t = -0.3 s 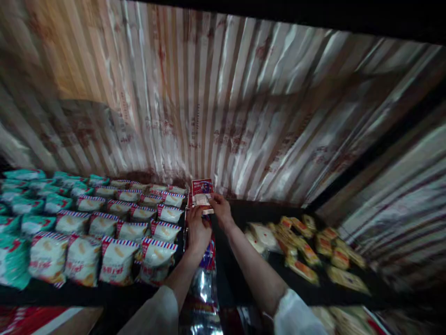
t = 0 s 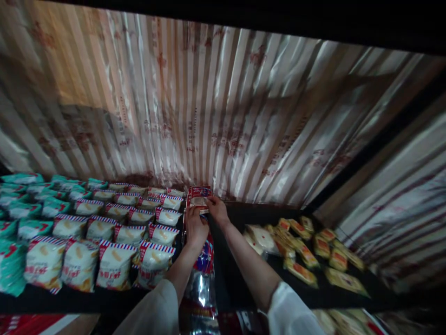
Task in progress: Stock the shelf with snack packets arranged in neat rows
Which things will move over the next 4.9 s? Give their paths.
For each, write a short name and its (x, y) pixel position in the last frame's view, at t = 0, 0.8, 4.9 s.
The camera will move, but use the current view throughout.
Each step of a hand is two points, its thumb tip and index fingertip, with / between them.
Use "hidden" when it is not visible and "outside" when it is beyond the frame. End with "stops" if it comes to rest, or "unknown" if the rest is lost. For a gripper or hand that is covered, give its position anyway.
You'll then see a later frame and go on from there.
right hand: (208, 201)/(206, 199) (189, 192)/(192, 188) unknown

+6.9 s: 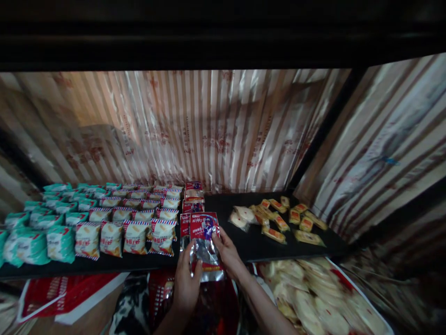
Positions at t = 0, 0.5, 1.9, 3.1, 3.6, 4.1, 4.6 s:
red and silver snack packet: (206, 244) (199, 201) (194, 194) stops
red and silver snack packet: hidden hidden hidden hidden hidden (187, 323) (184, 309)
left hand: (197, 260)/(193, 242) (194, 210)/(193, 201) (202, 224)/(206, 215) (176, 299)/(178, 301) unknown
right hand: (213, 233)/(208, 225) (204, 195)/(205, 190) (211, 207)/(213, 202) unknown

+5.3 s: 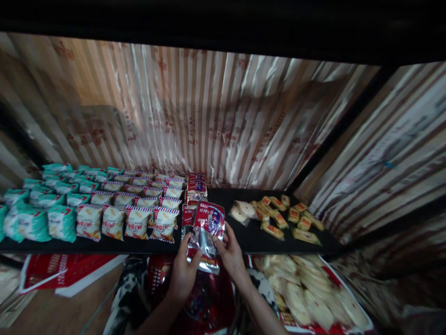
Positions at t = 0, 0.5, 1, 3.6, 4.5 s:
red and silver snack packet: (207, 235) (198, 203) (196, 201) (195, 197) (195, 197)
red and silver snack packet: hidden hidden hidden (188, 304) (202, 257)
left hand: (197, 250)/(190, 234) (195, 219)/(195, 209) (194, 223)/(192, 210) (183, 284)/(184, 286) (185, 276)/(182, 264)
right hand: (215, 235)/(222, 221) (206, 202)/(211, 192) (203, 204)/(205, 197) (191, 300)/(183, 295) (206, 259)/(203, 253)

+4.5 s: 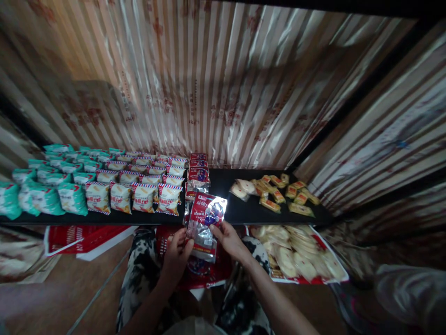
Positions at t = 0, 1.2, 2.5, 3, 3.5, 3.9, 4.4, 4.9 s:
red and silver snack packet: (206, 226) (199, 194) stops
red and silver snack packet: hidden hidden hidden hidden (190, 264) (188, 252) (217, 227) (205, 205)
left hand: (191, 240)/(188, 232) (193, 211)/(189, 204) (182, 263)/(187, 262) (190, 262)/(190, 259) unknown
right hand: (210, 226)/(206, 222) (205, 195)/(211, 186) (198, 256)/(193, 253) (194, 264)/(191, 266) (196, 270)/(187, 261) (196, 256)/(191, 255) (224, 227)/(223, 223) (213, 202)/(213, 198)

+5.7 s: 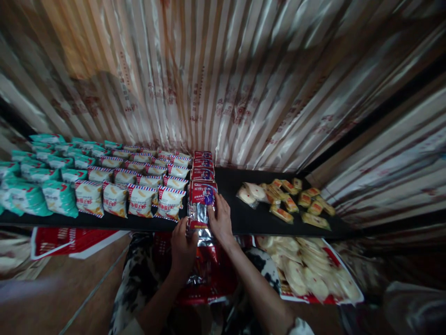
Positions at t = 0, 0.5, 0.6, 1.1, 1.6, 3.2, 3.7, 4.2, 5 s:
red and silver snack packet: hidden hidden hidden hidden hidden hidden (194, 273) (199, 280) (219, 246)
left hand: (195, 232)/(188, 218) (199, 230)/(192, 213) (200, 229)/(192, 211) (202, 228)/(199, 212) (201, 228)/(197, 212) (195, 274)/(198, 270) (191, 279)/(195, 275) (184, 277)/(191, 276) (219, 219)/(228, 203)
right hand: (211, 207)/(215, 193) (208, 202)/(211, 188) (201, 197)/(202, 183) (193, 186)/(195, 178) (192, 185)/(194, 177) (194, 279)/(188, 267) (198, 271)/(194, 270) (214, 267)/(210, 278) (236, 250)/(225, 242)

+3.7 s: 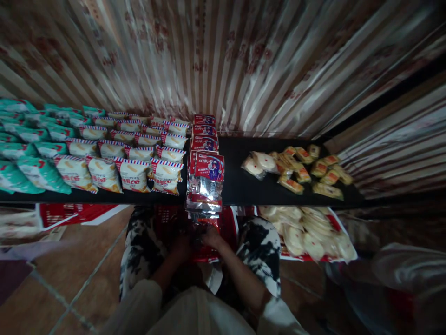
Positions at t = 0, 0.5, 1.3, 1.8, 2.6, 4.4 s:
red and silver snack packet: (197, 238) (201, 247) (222, 221) (219, 137) (207, 130) (207, 127)
left hand: (194, 244)/(198, 240) (185, 248)/(192, 247) (223, 198)/(235, 178) (221, 170)/(227, 152) (211, 146)/(215, 136) (183, 231)/(185, 233)
right hand: (201, 238)/(197, 236) (216, 239)/(212, 247) (243, 232)/(229, 221) (226, 137)/(228, 138) (218, 125)/(219, 121) (192, 228)/(187, 227)

